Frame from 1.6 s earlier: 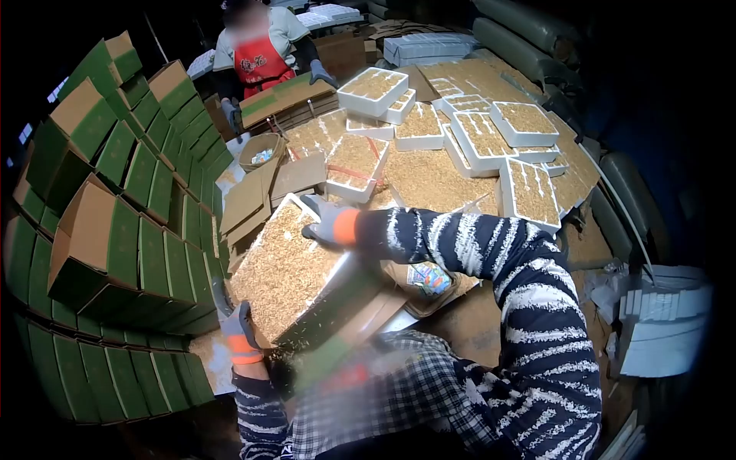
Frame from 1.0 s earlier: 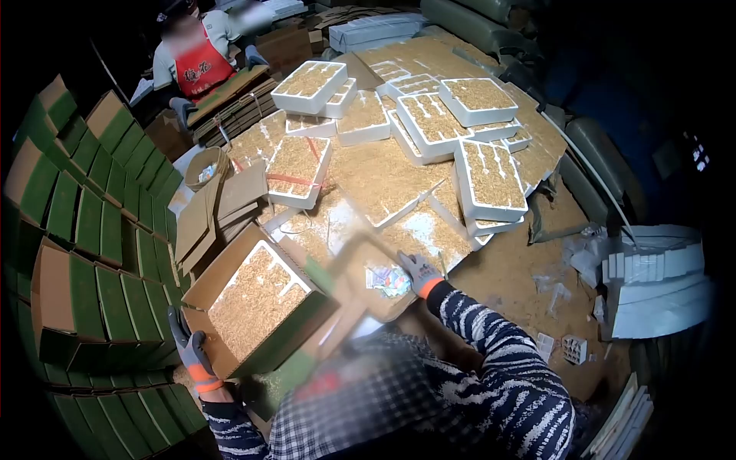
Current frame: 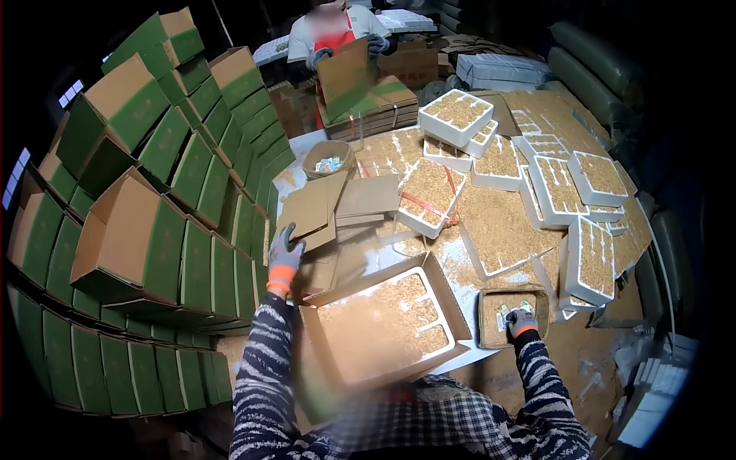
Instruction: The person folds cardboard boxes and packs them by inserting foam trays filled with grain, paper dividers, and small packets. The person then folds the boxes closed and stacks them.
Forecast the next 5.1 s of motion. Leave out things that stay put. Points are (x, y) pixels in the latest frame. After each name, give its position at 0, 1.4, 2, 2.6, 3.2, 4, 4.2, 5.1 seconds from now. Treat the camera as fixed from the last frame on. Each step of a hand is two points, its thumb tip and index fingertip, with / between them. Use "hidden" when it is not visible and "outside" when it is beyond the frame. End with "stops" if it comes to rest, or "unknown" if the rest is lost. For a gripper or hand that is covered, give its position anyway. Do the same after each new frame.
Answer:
green and brown cardboard box: (382, 322) (384, 326) (357, 317) (79, 208) hidden hidden hidden hidden
green and brown cardboard box: (377, 377) (377, 377) (377, 377) (377, 377) (379, 332) (392, 347) (361, 329) (348, 288)
brown cardboard divider sheet: (305, 213) (372, 321) (347, 307) (100, 181) hidden hidden hidden hidden
left hand: (302, 244)/(290, 224) (317, 347)/(323, 320) (282, 346)/(308, 328) (103, 283)/(95, 280) (334, 337)/(327, 318) (308, 345)/(311, 336) (275, 270)/(274, 256) (290, 339)/(282, 297)
right hand: (508, 324)/(510, 320) (433, 315)/(407, 305) (403, 324)/(413, 264) (89, 219)/(133, 161) (371, 387)/(354, 364) (412, 368)/(418, 340) (395, 372)/(411, 358) (399, 326)/(403, 289)

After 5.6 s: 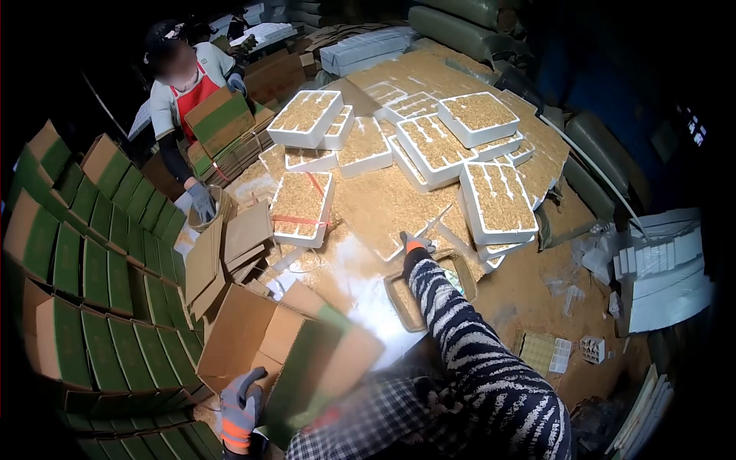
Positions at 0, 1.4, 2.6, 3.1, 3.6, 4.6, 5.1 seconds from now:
green and brown cardboard box: (267, 359) (259, 351) (289, 351) (289, 351) (289, 351) hidden hidden
white foam tray of grain: (393, 213) (255, 340) (298, 352) hidden hidden hidden hidden
brown cardboard divider sheet: hidden hidden (231, 321) (283, 338) (279, 354) hidden hidden
small colorful packet: hidden hidden (425, 299) (284, 339) (302, 358) hidden hidden
left hand: (258, 389)/(257, 373) (221, 324)/(214, 306) (200, 385)/(197, 379) (271, 379)/(275, 379) (215, 379)/(197, 363) unknown
right hand: (397, 233)/(429, 237) (293, 318)/(277, 265) (421, 309)/(426, 301) (316, 343)/(300, 340) (309, 291)/(290, 251) unknown

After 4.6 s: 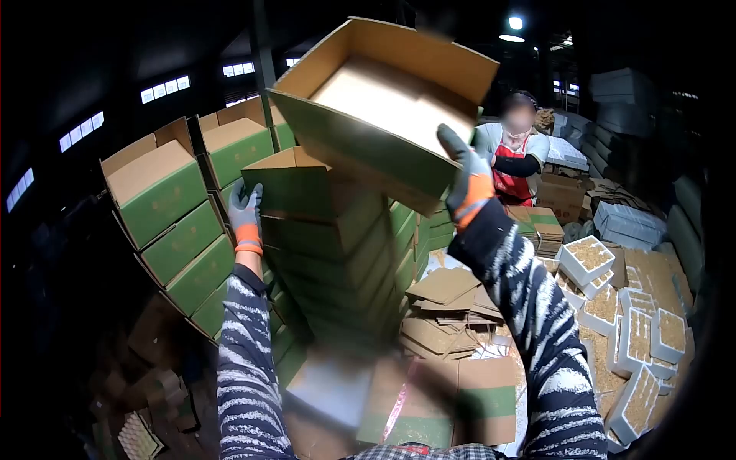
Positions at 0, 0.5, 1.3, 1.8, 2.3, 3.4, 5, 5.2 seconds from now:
green and brown cardboard box: (305, 190) (314, 206) (322, 213) stops
green and brown cardboard box: (385, 109) (315, 150) (306, 154) stops
green and brown cardboard box: (439, 402) (439, 402) (462, 405) (485, 382) (487, 376) (468, 383) (496, 375) (502, 371)
white foam tray of grain: (548, 315) (548, 315) (548, 315) (548, 315) (548, 315) (545, 316) (494, 379) (500, 380)
brown cardboard divider sheet: (391, 103) (343, 142) stops
left hand: (253, 190)/(240, 179) (256, 194)/(245, 189) (457, 380)/(444, 363) (436, 333)/(434, 327) (456, 379)/(464, 370) (438, 378)/(441, 354) (426, 344)/(434, 334) (428, 337)/(438, 329)
right hand: (446, 134)/(462, 125) (368, 181)/(375, 178) (513, 376)/(531, 345) (532, 405)/(527, 403) (482, 425)/(468, 407) (532, 333)/(556, 333) (525, 355)/(524, 353) (527, 358)/(526, 354)

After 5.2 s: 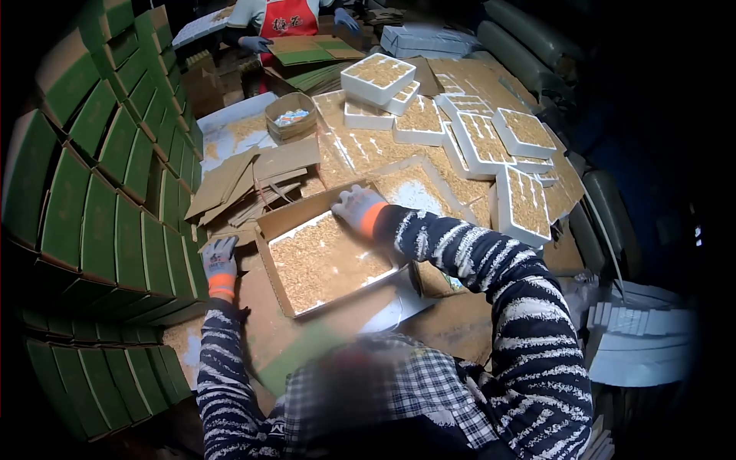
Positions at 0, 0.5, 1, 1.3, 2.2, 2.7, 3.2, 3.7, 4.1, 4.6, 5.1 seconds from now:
green and brown cardboard box: (328, 247) (330, 250) (330, 250) (330, 250) (330, 250) (330, 250) (331, 252) (321, 269) (214, 326) (187, 354) (192, 352)
green and brown cardboard box: (299, 333) (299, 333) (299, 333) (299, 333) (299, 333) (299, 333) (299, 333) (299, 333) (299, 333) (299, 333) (318, 285)
brown cardboard divider sheet: (230, 238) (219, 252) (206, 247) (196, 246) (86, 204) (338, 237) (325, 265) (311, 277) (211, 335) (187, 357) (187, 357)
brown cardboard divider sheet: hidden hidden hidden hidden (258, 161) (330, 177) stops
small colorful packet: hidden hidden hidden (457, 274) (299, 111) (419, 103) (379, 274) hidden hidden hidden hidden
left hand: (231, 252)/(235, 238) (211, 269)/(211, 256) (175, 265)/(174, 253) (149, 264)/(147, 250) (34, 295)/(22, 276) (280, 283)/(299, 275) (263, 270)/(268, 248) (272, 287)/(262, 270) (231, 359)/(220, 354) (275, 356)/(263, 349) (283, 311)/(270, 290)
right hand: (348, 216)/(345, 212) (421, 190)/(416, 176) (451, 261)/(453, 252) (457, 255)/(459, 253) (292, 128)/(288, 118) (401, 114)/(403, 99) (381, 239)/(355, 220) (364, 261)/(370, 220) (243, 323)/(235, 287) (210, 349)/(214, 328) (325, 305)/(321, 274)

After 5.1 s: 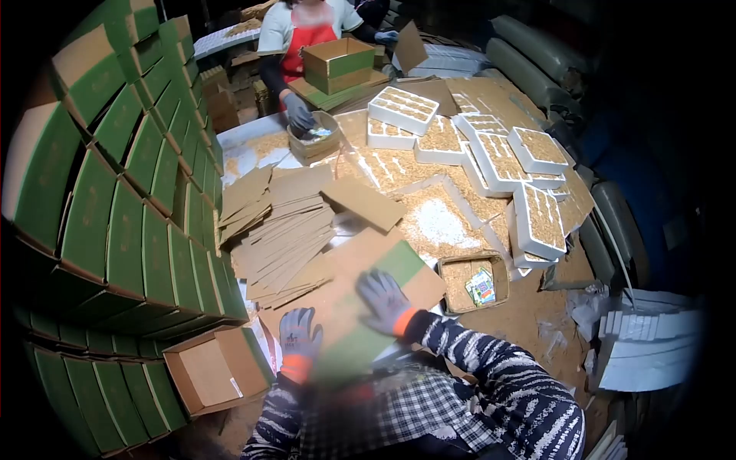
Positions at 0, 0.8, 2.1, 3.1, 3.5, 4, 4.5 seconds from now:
green and brown cardboard box: (351, 301) (403, 275) (357, 262) (383, 282) (383, 304) (375, 276) (384, 279)
white foam tray of grain: (539, 220) (539, 220) (539, 220) (533, 205) (433, 250) (385, 277) (461, 239)
left hand: (316, 328)/(303, 307) (360, 309)/(341, 301) (366, 288)/(354, 252) (331, 294)/(313, 258) (348, 279)/(324, 259) (321, 283)/(298, 248) (330, 213)/(333, 194)
right hand: (361, 321)/(357, 291) (433, 279)/(429, 258) (389, 296)/(382, 282) (549, 250)/(555, 235) (481, 236)/(467, 184) (424, 267)/(424, 258) (490, 272)/(493, 263)

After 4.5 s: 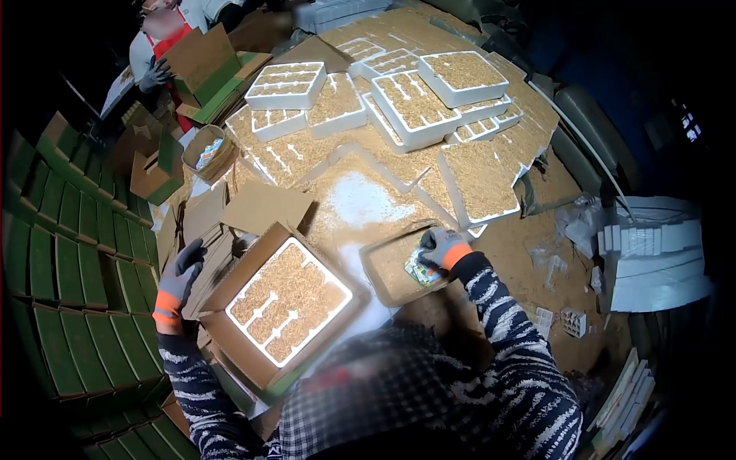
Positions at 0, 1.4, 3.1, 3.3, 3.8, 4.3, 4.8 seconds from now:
green and brown cardboard box: (282, 308) (277, 310) (193, 410) (183, 411) stops
green and brown cardboard box: (218, 391) (218, 391) (218, 391) (218, 391) (255, 372) (233, 396) (255, 377)
brown cardboard divider sheet: hidden (228, 324) (194, 418) (182, 426) stops
left hand: (200, 266)/(199, 243) (290, 345)/(287, 326) (212, 431)/(205, 424) (239, 440)/(234, 441) (257, 349)/(233, 337) (218, 365)/(206, 346) (227, 332)/(229, 313)
right hand: (423, 253)/(426, 238) (314, 289)/(308, 257) (208, 408)/(203, 379) (221, 400)/(208, 381) (323, 380)/(297, 364) (280, 340)/(257, 323) (281, 370)/(267, 336)

